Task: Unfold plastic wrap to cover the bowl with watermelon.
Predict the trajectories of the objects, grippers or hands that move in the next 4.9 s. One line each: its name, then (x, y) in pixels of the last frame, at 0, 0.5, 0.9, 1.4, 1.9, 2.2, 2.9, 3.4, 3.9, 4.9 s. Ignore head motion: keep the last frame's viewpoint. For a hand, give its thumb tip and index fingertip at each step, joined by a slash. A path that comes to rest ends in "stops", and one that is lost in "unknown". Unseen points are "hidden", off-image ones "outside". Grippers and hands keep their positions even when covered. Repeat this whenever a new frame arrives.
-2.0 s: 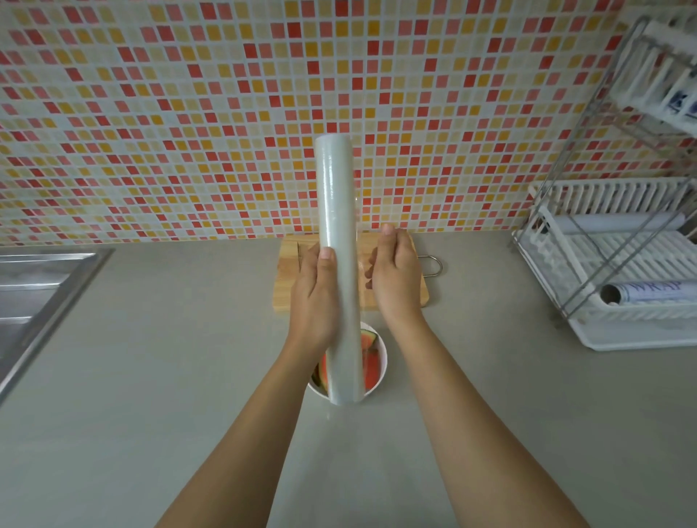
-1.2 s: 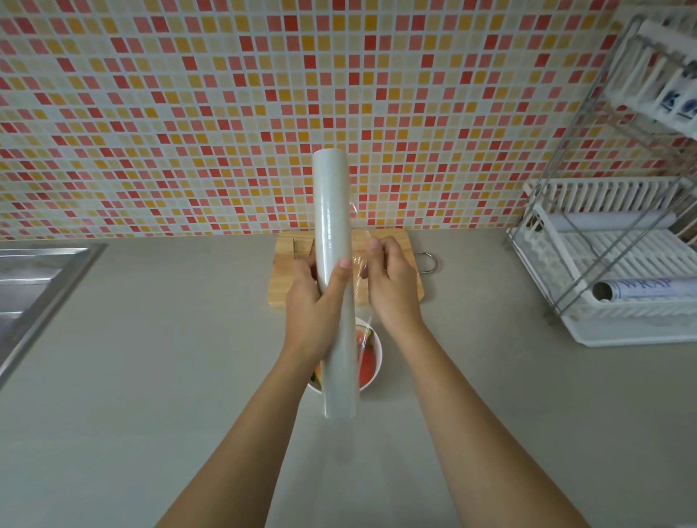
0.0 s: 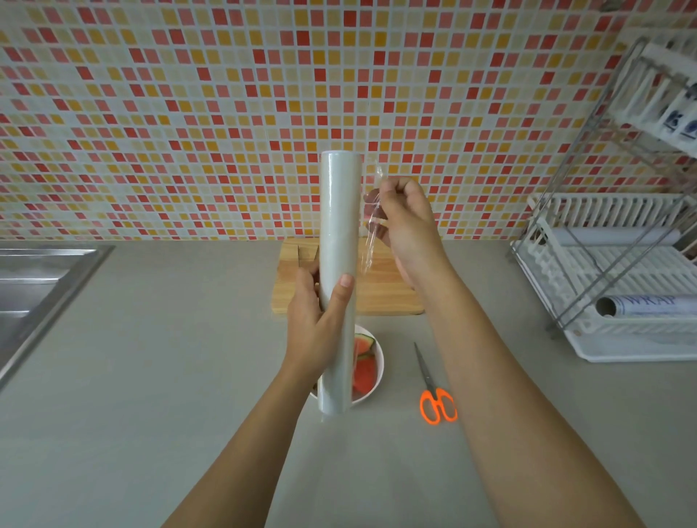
roll of plastic wrap: (339, 285) (335, 259) (332, 238) (323, 221) (324, 195) (324, 192) (345, 285) (335, 337) (337, 342) (353, 294)
left hand: (349, 275)/(335, 263) (344, 260)/(328, 244) (341, 242)/(323, 226) (327, 222)/(315, 213) (329, 202)/(314, 192) (333, 198)/(316, 188) (351, 259)/(347, 269) (318, 296)/(338, 314) (345, 313)/(340, 321) (361, 270)/(348, 273)
right hand: (383, 181)/(377, 187) (371, 211)/(363, 216) (354, 249)/(356, 245) (344, 276)/(348, 278) (342, 300)/(349, 297) (341, 314)/(347, 290) (379, 252)/(371, 276) (382, 302)/(375, 321) (387, 309)/(378, 325) (395, 312)/(383, 332)

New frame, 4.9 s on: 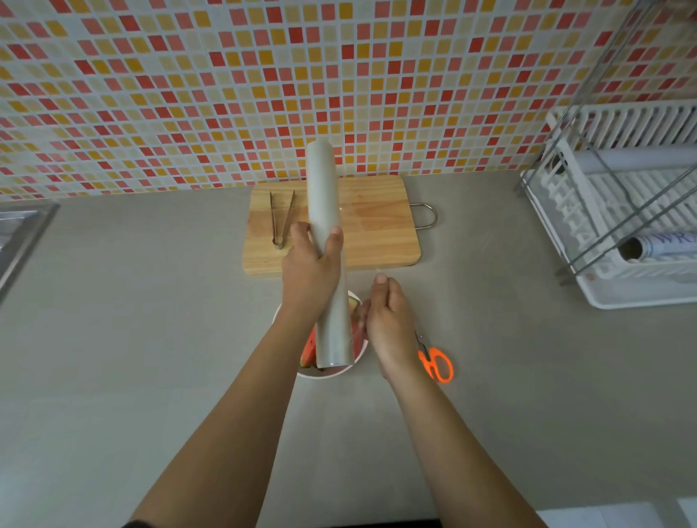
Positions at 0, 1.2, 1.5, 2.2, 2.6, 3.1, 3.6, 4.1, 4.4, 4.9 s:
roll of plastic wrap: (328, 255) (336, 298) (316, 308) (301, 326) (296, 329) (307, 324) (305, 329) (306, 331) (306, 333) (311, 349)
left hand: (336, 225)/(320, 229) (347, 262)/(330, 280) (301, 267)/(310, 288) (310, 303)/(304, 316) (294, 305)/(287, 290) (310, 305)/(297, 287) (308, 309)/(289, 294) (312, 312)/(291, 293) (310, 314)/(291, 296) (319, 327)/(299, 310)
right hand: (380, 273)/(366, 297) (371, 286)/(368, 307) (369, 287)/(367, 309) (372, 293)/(366, 312) (373, 291)/(367, 309) (347, 225)/(332, 244) (349, 231)/(345, 240) (357, 220)/(349, 246) (348, 247)/(340, 259) (367, 263)/(354, 274)

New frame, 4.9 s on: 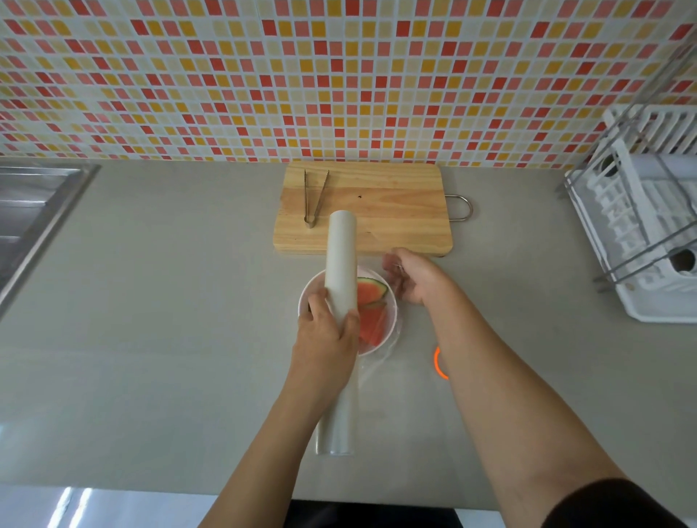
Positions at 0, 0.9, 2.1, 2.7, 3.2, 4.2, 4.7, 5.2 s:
roll of plastic wrap: (340, 327) (338, 322) (343, 327) (330, 326) (311, 317) (313, 305) (289, 309) (290, 307)
white bowl of watermelon: (348, 310) (348, 310) (348, 310) (344, 313) (342, 310) (356, 298) stops
left hand: (350, 306)/(330, 288) (349, 303)/(325, 277) (354, 308)/(331, 286) (333, 303)/(316, 281) (322, 303)/(305, 306) (323, 292)/(302, 303) (285, 293)/(283, 302) (284, 293)/(284, 302)
right hand: (398, 249)/(383, 259) (403, 279)/(394, 298) (412, 303)/(403, 310) (391, 282)/(368, 291) (390, 283)/(370, 301) (398, 267)/(381, 279) (399, 268)/(385, 289) (399, 268)/(384, 288)

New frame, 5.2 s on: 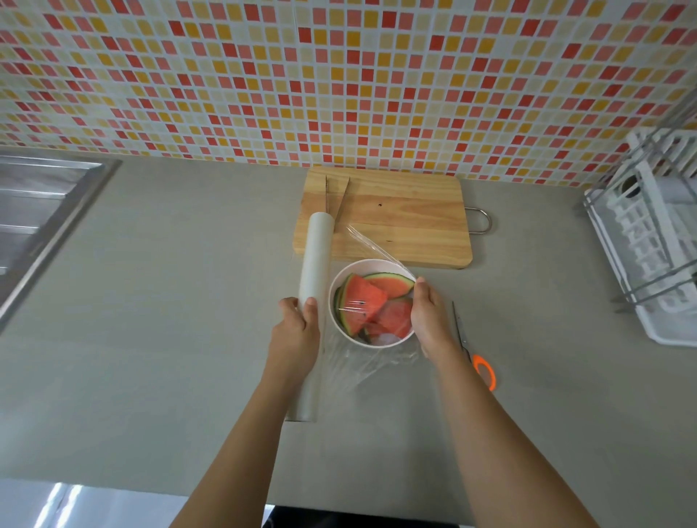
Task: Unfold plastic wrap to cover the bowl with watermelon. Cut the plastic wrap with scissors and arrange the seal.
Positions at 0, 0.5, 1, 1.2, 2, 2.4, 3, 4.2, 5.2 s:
roll of plastic wrap: (311, 312) (313, 317) (302, 312) (305, 317) (304, 308) (304, 308) (304, 308) (301, 309) (298, 310)
orange-handled scissors: (468, 352) (468, 352) (468, 352) (468, 352) (468, 352) (468, 352) (467, 351) (322, 437) (301, 442)
left hand: (307, 298)/(305, 307) (325, 325)/(306, 302) (312, 332)/(302, 338) (313, 341)/(304, 343) (300, 371)/(307, 371) (297, 368)/(293, 389) (299, 369)/(298, 384) (293, 367)/(296, 387) (290, 364)/(293, 389)
right hand: (420, 279)/(403, 298) (422, 278)/(399, 291) (421, 278)/(403, 298) (422, 279)/(401, 298) (422, 279)/(403, 298) (423, 278)/(401, 297) (469, 364)/(482, 358) (305, 446)/(320, 469) (286, 459)/(298, 482)

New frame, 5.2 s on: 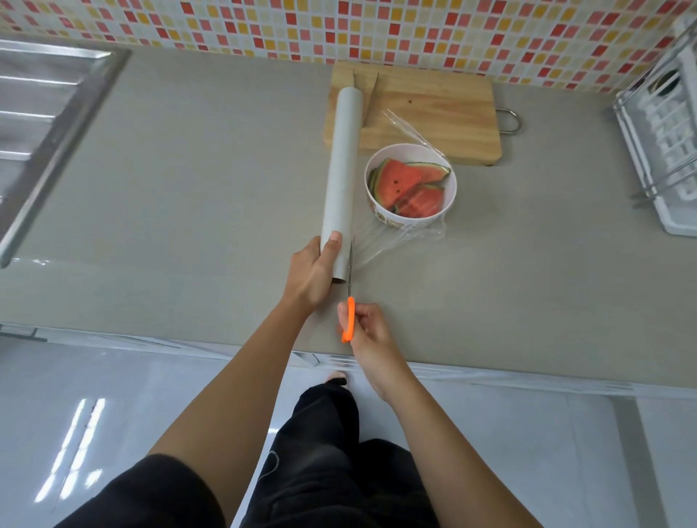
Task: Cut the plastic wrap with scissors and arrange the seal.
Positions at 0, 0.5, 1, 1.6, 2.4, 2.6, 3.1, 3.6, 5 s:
roll of plastic wrap: (342, 182) (342, 182) (344, 184) (340, 182) (327, 188) (324, 190) (302, 187) (298, 187) (248, 180)
orange-handled scissors: (350, 296) (356, 275) (361, 252) (356, 223) (342, 196) (340, 195) (328, 186) (323, 196) (300, 191)
left hand: (335, 233)/(335, 260) (324, 234)/(337, 259) (325, 230)/(335, 260) (320, 233)/(329, 259) (298, 233)/(307, 261) (291, 234)/(302, 262) (267, 229)/(281, 255) (258, 223)/(275, 251) (219, 210)/(240, 240)
right hand: (338, 307)/(347, 329) (347, 281)/(347, 293) (349, 258)/(355, 270) (343, 227)/(351, 243) (330, 198)/(329, 222) (328, 195)/(328, 217) (316, 186)/(325, 207) (312, 190)/(317, 210) (293, 193)/(306, 200)

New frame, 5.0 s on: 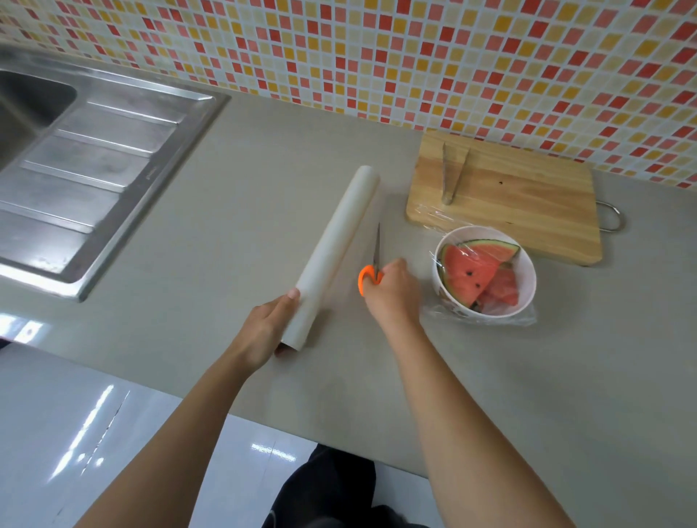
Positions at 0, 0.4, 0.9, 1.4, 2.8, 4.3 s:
white bowl of watermelon: (485, 272) (485, 272) (485, 272) (467, 278) (468, 308) (471, 308)
orange-handled scissors: (376, 265) (373, 288) stops
clear sheet of plastic wrap: (479, 269) (479, 269) (479, 269) (479, 272) (486, 301) (484, 300)
left hand: (300, 289)/(312, 318) (314, 294)/(300, 311) (321, 269)/(306, 261) (428, 250)/(452, 273) (455, 253)/(444, 274) (449, 257)/(452, 269)
right hand: (371, 270)/(382, 278) (372, 293)/(385, 289) (445, 247)/(450, 255) (566, 237)/(519, 255) (532, 244)/(514, 268) (537, 242)/(527, 256)

